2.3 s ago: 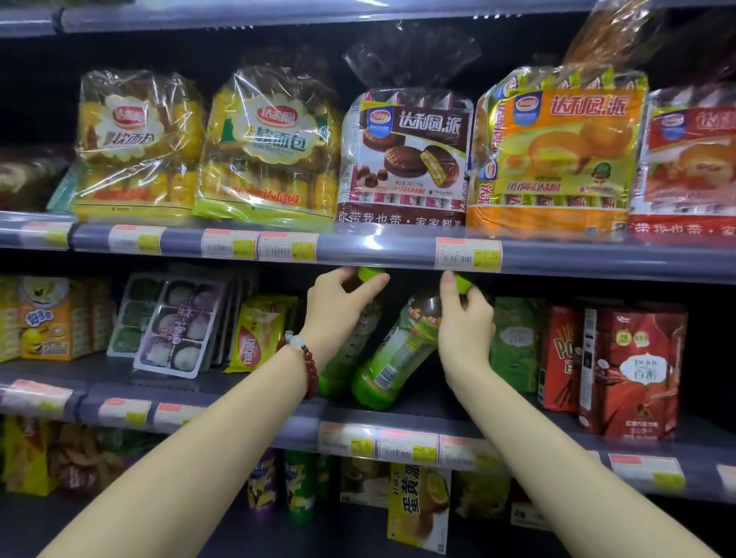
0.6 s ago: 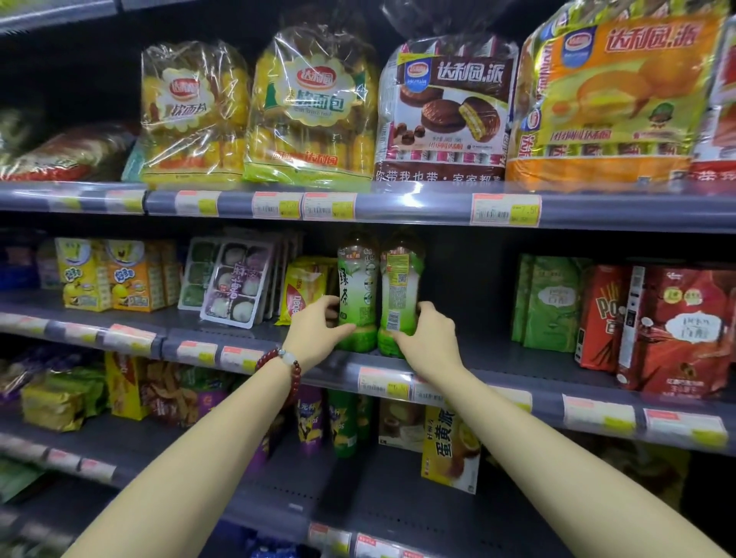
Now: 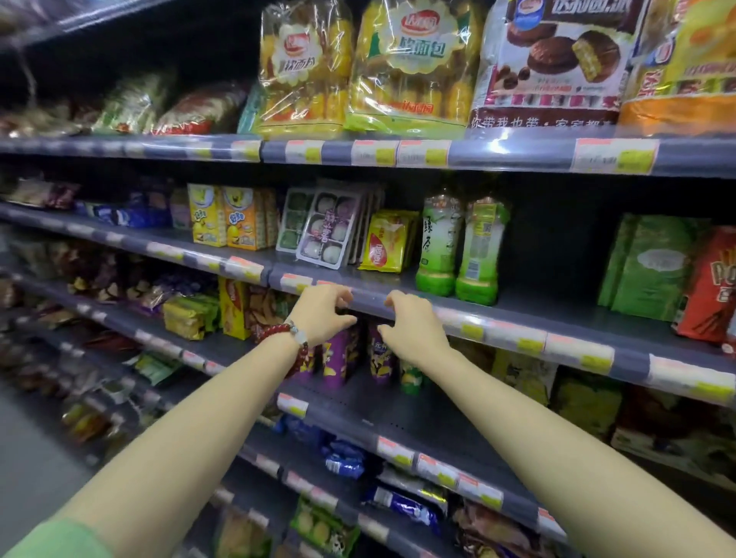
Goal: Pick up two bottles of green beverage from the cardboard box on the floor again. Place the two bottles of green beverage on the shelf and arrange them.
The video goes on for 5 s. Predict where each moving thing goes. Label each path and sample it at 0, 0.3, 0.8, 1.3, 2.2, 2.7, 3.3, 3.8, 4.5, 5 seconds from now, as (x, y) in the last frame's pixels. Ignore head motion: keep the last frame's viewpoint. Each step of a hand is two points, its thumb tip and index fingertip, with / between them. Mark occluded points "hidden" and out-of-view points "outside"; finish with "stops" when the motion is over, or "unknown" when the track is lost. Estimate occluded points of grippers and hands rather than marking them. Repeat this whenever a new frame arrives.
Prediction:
green tea bottle with green cap: hidden hidden outside outside outside outside outside outside (252, 460) (296, 370)
green tea bottle with green cap: hidden hidden outside outside outside outside outside outside (285, 448) (339, 367)
left hand: (354, 319)/(351, 302) (301, 358)/(294, 346) (291, 453)/(281, 445) outside outside outside outside outside (255, 399)/(247, 406) (314, 304)/(305, 310)
right hand: (384, 324)/(389, 307) (332, 373)/(332, 357) (324, 451)/(321, 438) outside outside outside outside outside (267, 394)/(275, 397) (326, 294)/(334, 308)

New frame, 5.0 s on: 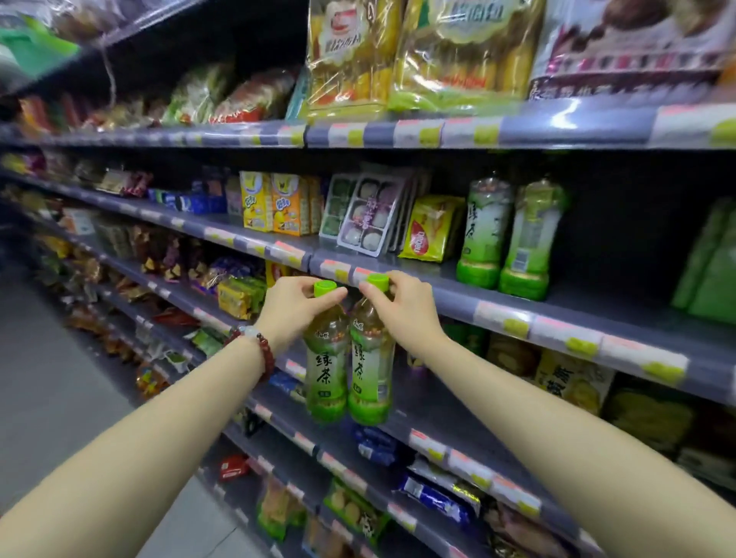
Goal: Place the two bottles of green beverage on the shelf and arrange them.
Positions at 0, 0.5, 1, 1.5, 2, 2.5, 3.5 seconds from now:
green tea bottle with green cap: (327, 354) (448, 281) (589, 234) (690, 232) (716, 249) (682, 253) (617, 237)
green tea bottle with green cap: (371, 354) (496, 291) (663, 253) outside outside outside (676, 250)
left hand: (348, 290)/(340, 295) (477, 194)/(460, 206) (659, 126)/(620, 144) outside outside outside (623, 267)/(593, 244)
right hand: (361, 280)/(369, 295) (495, 185)/(506, 220) (689, 129)/(700, 170) outside outside outside (642, 257)/(680, 248)

